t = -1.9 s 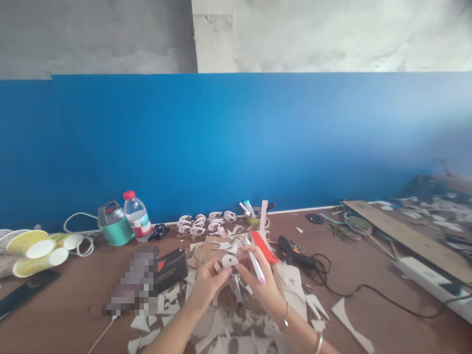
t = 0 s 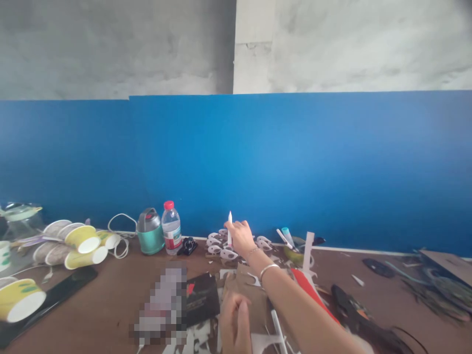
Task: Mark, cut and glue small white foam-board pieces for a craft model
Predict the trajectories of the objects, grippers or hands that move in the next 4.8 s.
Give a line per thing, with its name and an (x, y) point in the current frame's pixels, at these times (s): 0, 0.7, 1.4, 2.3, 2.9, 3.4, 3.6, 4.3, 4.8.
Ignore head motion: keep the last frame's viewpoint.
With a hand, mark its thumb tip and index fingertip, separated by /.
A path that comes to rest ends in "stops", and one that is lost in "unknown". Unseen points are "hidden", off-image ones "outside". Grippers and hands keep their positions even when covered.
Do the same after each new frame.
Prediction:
white marker with pink end: (230, 227) (228, 231) (296, 308) (300, 315) (306, 318) (300, 321) (300, 322) (273, 311) (272, 314)
pink marker cap: hidden hidden (281, 309) (264, 301) (268, 307) (268, 314) (269, 313) (256, 304) (255, 309)
orange utility knife: (313, 293) (313, 293) (313, 293) (313, 293) (313, 293) (313, 293) (313, 293) (302, 290) (300, 285)
left hand: (240, 299)/(249, 311) (240, 298)/(249, 311) (255, 308)/(261, 303) (256, 299)/(260, 302) (262, 306)/(262, 306) (266, 311)/(266, 313) (266, 312)/(266, 315) (252, 299)/(250, 302) (250, 299)/(251, 302)
right hand: (232, 240)/(225, 229) (230, 241)/(224, 232) (299, 319)/(282, 301) (307, 303)/(297, 310) (300, 305)/(304, 319) (297, 311)/(299, 325) (298, 315)/(297, 325) (306, 300)/(307, 291) (304, 294)/(306, 292)

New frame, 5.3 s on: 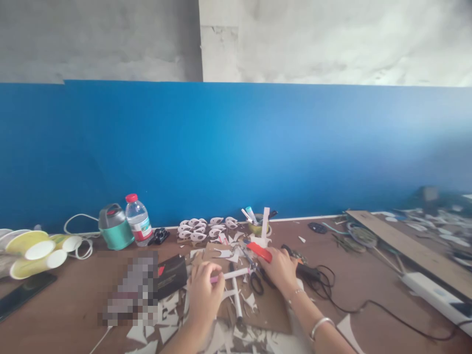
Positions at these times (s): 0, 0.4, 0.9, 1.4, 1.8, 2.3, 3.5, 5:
orange utility knife: (260, 252) (260, 250) (240, 265) (261, 263) (260, 230) (258, 245) (254, 265) (249, 270)
white foam-board square: (258, 242) (257, 239) (228, 260) (220, 256) (218, 256) (218, 254) (214, 255) (222, 258)
left hand: (218, 275)/(221, 272) (217, 273)/(221, 270) (224, 268)/(226, 265) (216, 264)/(212, 256) (212, 262)/(208, 251) (212, 262)/(205, 250) (210, 259)/(210, 252) (215, 265)/(217, 258)
right hand: (262, 256)/(263, 256) (260, 255)/(261, 249) (243, 277)/(237, 268) (271, 246)/(250, 244) (253, 229)/(250, 233) (262, 236)/(250, 239) (234, 265)/(236, 261) (229, 270)/(230, 266)

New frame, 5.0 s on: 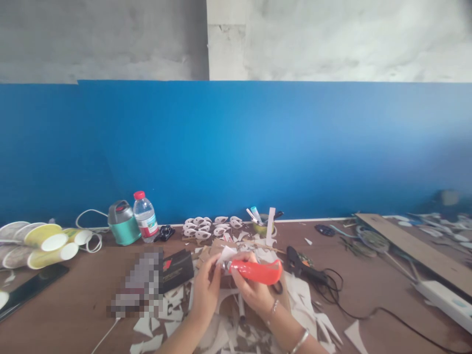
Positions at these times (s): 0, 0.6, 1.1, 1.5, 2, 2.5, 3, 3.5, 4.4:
orange utility knife: (255, 270) (255, 271) (258, 267) (260, 264) (261, 262) (261, 261) (263, 259) (264, 259) (268, 254)
right hand: (234, 269)/(235, 265) (235, 268)/(235, 266) (237, 264)/(238, 264) (238, 263)/(239, 264) (239, 260)/(240, 264) (241, 258)/(241, 261) (242, 257)/(242, 260) (243, 255)/(243, 260) (248, 249)/(251, 255)

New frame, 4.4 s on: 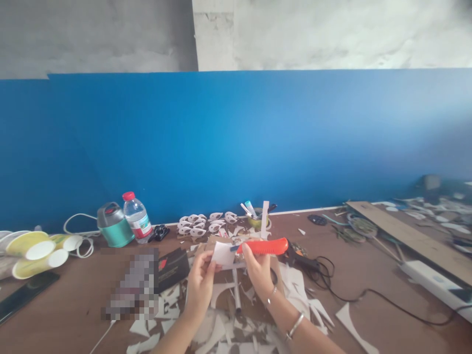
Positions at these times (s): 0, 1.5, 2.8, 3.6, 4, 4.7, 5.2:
orange utility knife: (263, 247) (250, 272) (250, 266) (251, 255) (253, 252) (257, 249) (257, 249)
white foam-board square: (223, 254) (217, 246) (216, 245) (216, 245) (217, 245) (221, 248) (227, 252)
right hand: (243, 243)/(246, 249) (227, 266)/(230, 259) (228, 263)/(231, 258) (231, 258)/(236, 254) (235, 259)/(238, 253) (240, 259)/(242, 251) (242, 263)/(242, 257)

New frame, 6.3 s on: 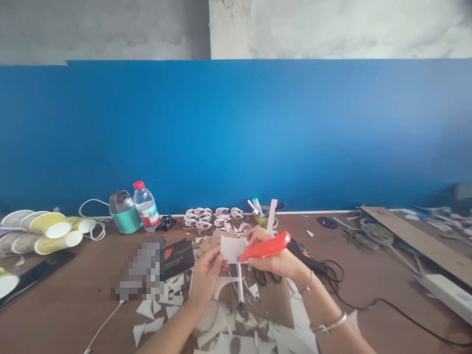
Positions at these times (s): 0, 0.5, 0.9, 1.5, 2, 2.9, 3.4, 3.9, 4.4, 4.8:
orange utility knife: (265, 247) (267, 247) (269, 249) (271, 252) (277, 245) (266, 238) (258, 247) stops
white foam-board square: (232, 249) (233, 250) (236, 256) (239, 265) (239, 265) (232, 253) (227, 248) (233, 253) (231, 255) (229, 249)
left hand: (226, 254)/(225, 248) (225, 255)/(225, 248) (226, 257)/(229, 251) (232, 262)/(238, 260) (231, 261)/(238, 260) (224, 252)/(224, 245) (228, 253)/(228, 246) (231, 255)/(230, 259) (228, 256)/(230, 259) (225, 252)/(227, 256)
right hand: (251, 260)/(250, 255) (253, 261)/(251, 255) (257, 266)/(254, 259) (263, 271)/(261, 263) (265, 263)/(268, 257) (249, 235)/(246, 226) (241, 241)/(239, 228) (240, 241)/(238, 229) stops

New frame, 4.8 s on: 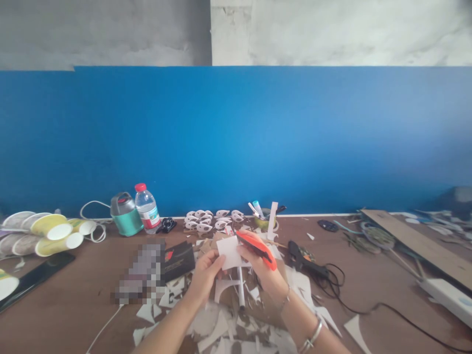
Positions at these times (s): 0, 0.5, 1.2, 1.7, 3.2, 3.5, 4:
white foam-board square: (229, 252) (228, 253) (229, 259) (228, 259) (232, 264) (233, 265) (233, 269)
left hand: (226, 255)/(227, 259) (225, 254)/(227, 257) (231, 261)/(232, 258) (231, 261)/(232, 259) (235, 267)/(234, 265) (234, 263)/(235, 261) (234, 266)/(237, 263)

